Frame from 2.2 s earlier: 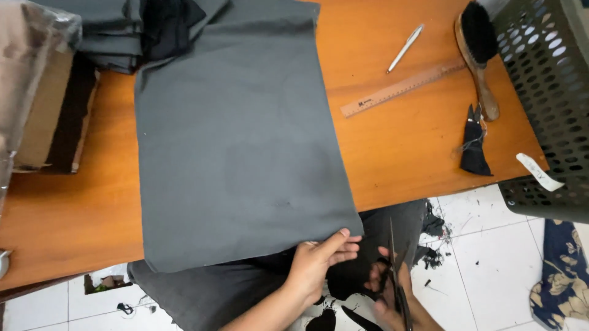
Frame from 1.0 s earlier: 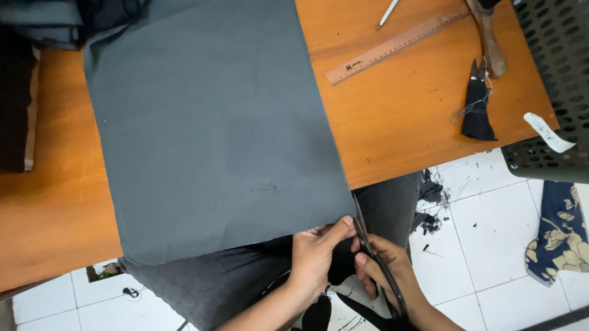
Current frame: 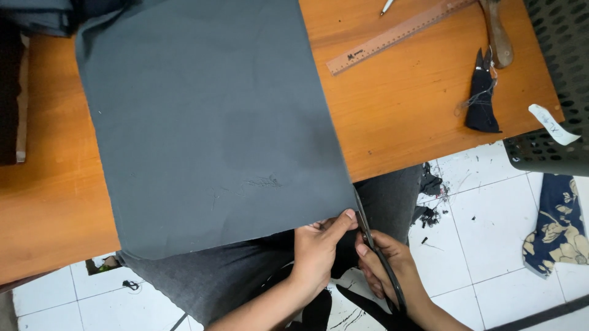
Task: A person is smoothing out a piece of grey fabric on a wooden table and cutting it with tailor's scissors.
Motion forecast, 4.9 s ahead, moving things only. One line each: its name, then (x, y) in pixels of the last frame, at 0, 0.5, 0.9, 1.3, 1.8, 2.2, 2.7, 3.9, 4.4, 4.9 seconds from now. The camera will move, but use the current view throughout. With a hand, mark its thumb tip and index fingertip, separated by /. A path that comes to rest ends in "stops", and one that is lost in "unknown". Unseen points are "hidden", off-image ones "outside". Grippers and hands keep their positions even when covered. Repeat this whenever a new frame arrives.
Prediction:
black tailor's scissors: (370, 242) (370, 242) (370, 241) (370, 239) (368, 238) (368, 237) (367, 237) (368, 237) (367, 232) (366, 230)
left hand: (352, 214)/(353, 213) (351, 214)/(352, 214) (351, 214)/(352, 215) (352, 215)/(351, 218) (353, 216)/(352, 222) (353, 216)/(352, 225) (353, 217)/(350, 233) (353, 222)/(352, 228) (355, 225)/(354, 221) (354, 224)/(352, 223)
right hand: (357, 246)/(357, 253) (357, 245)/(357, 252) (367, 244)/(356, 250) (364, 241)/(357, 249) (362, 241)/(356, 250) (360, 241)/(356, 250) (362, 244)/(354, 245) (361, 244)/(353, 243) (360, 231)/(358, 245) (358, 232)/(358, 245)

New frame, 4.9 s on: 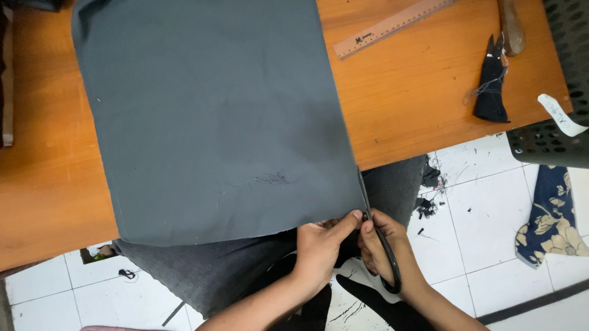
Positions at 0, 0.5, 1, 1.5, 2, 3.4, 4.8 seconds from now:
grey fabric sheet: (217, 103) (218, 104) (218, 104) (219, 104) (220, 106) (221, 110) (223, 113)
left hand: (359, 215)/(357, 214) (359, 215)/(358, 214) (359, 218)/(359, 213) (360, 217)/(360, 216) (359, 220)/(359, 219) (362, 226)/(360, 233) (366, 229)/(363, 241)

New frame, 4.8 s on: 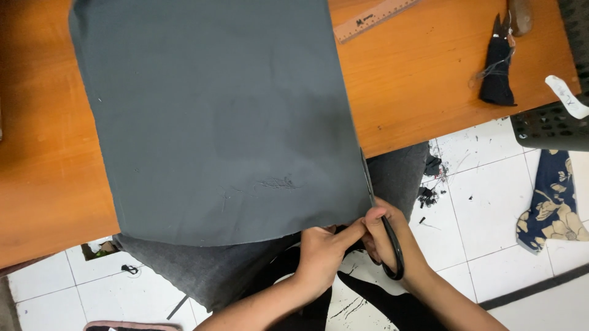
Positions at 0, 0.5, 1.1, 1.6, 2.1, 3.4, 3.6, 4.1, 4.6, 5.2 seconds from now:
grey fabric sheet: (219, 101) (220, 103) (223, 104) (226, 106) (227, 105) (227, 72) (231, 84) (208, 97) (232, 85) (210, 87)
black tailor's scissors: (375, 205) (374, 205) (376, 203) (375, 202) (374, 200) (408, 204) (405, 200) (429, 146) (428, 181) (408, 231)
left hand: (371, 218)/(368, 231) (370, 223)/(366, 233) (371, 226)/(371, 237) (372, 231)/(372, 244) (371, 233)/(372, 243) (308, 212)/(292, 205) (248, 142)/(230, 88) (243, 151)/(189, 111) (334, 128)/(345, 66) (348, 220)/(340, 209)
right hand: (373, 207)/(367, 229) (374, 206)/(361, 228) (374, 201)/(371, 228) (376, 206)/(376, 230) (375, 203)/(359, 220) (367, 209)/(378, 193) (366, 209)/(377, 191) (393, 158)/(404, 139) (393, 190)/(404, 174) (385, 260)/(394, 217)

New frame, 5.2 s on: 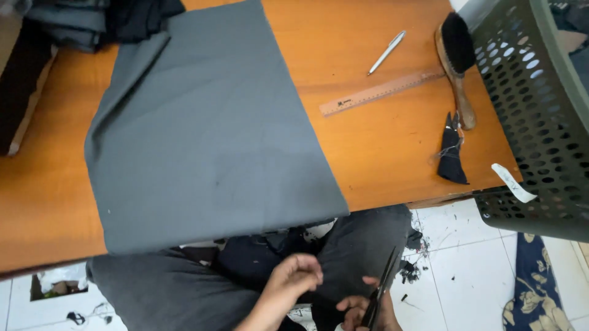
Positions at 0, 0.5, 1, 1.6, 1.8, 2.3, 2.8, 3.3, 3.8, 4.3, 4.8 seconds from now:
grey fabric sheet: (212, 136) (215, 153) (220, 163) (230, 165) (230, 167) (230, 169) (234, 170) (235, 174) (234, 179) (226, 188) (225, 193)
black tailor's scissors: (378, 294) (388, 293) (374, 280) (366, 270) (364, 269) (363, 269) (364, 269) (368, 277) (386, 269) (379, 265) (374, 263)
left hand: (319, 273)/(313, 262) (305, 262)/(302, 237) (331, 275)/(319, 248) (336, 280)/(327, 255) (336, 282)/(329, 258) (335, 282)/(330, 260) (337, 284)/(331, 260) (337, 285)/(331, 263) (334, 284)/(332, 268) (334, 309)/(337, 314) (231, 166)/(215, 137)
right hand: (354, 323)/(366, 278) (392, 318)/(377, 279) (370, 296)/(367, 262) (365, 282)/(355, 253) (363, 283)/(357, 253) (361, 282)/(354, 253) (363, 281)/(354, 254) (391, 290)/(354, 257) (373, 302)/(372, 260) (354, 282)/(367, 256) (350, 285)/(360, 257)

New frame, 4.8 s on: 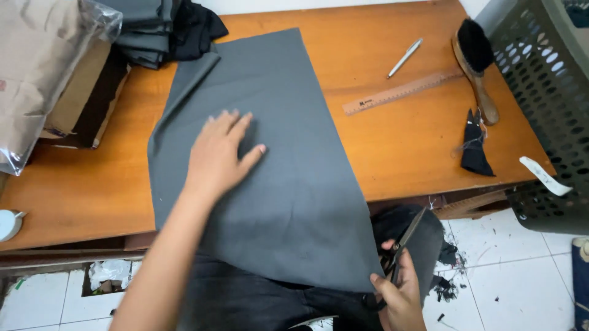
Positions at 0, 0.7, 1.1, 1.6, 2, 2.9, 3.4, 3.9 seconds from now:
grey fabric sheet: (260, 164) (267, 107) (253, 108) (254, 129) (261, 138) (262, 135) (260, 138) (259, 139)
black tailor's scissors: (398, 250) (378, 218) (395, 253) (380, 262) (374, 252) (367, 229) (367, 233) (366, 234)
left hand: (264, 150)/(251, 126) (266, 81)/(259, 45) (285, 178)/(265, 196) (328, 237)/(313, 236) (332, 237)/(325, 226) (335, 233)/(330, 225) (334, 238)/(332, 232) (334, 244)/(332, 239)
right hand: (374, 270)/(384, 245) (354, 235)/(366, 212) (392, 274)/(386, 243) (385, 285)/(361, 256) (373, 262)/(361, 248) (364, 233)/(352, 220) (364, 237)/(353, 225) (362, 238)/(353, 225)

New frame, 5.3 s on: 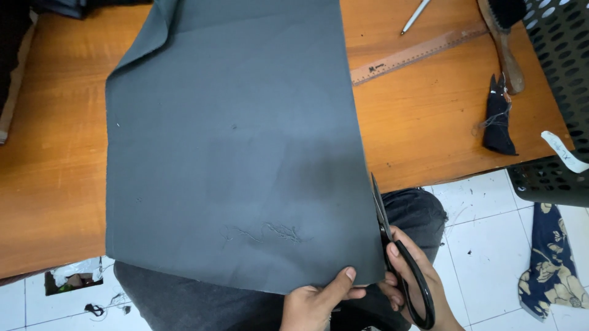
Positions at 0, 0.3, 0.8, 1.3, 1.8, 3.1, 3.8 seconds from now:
right hand: (388, 246)/(376, 232) (387, 246)/(375, 233) (386, 245)/(373, 234) (385, 245)/(371, 233) (387, 242)/(372, 226) (391, 240)/(373, 218) (392, 239)/(373, 218)

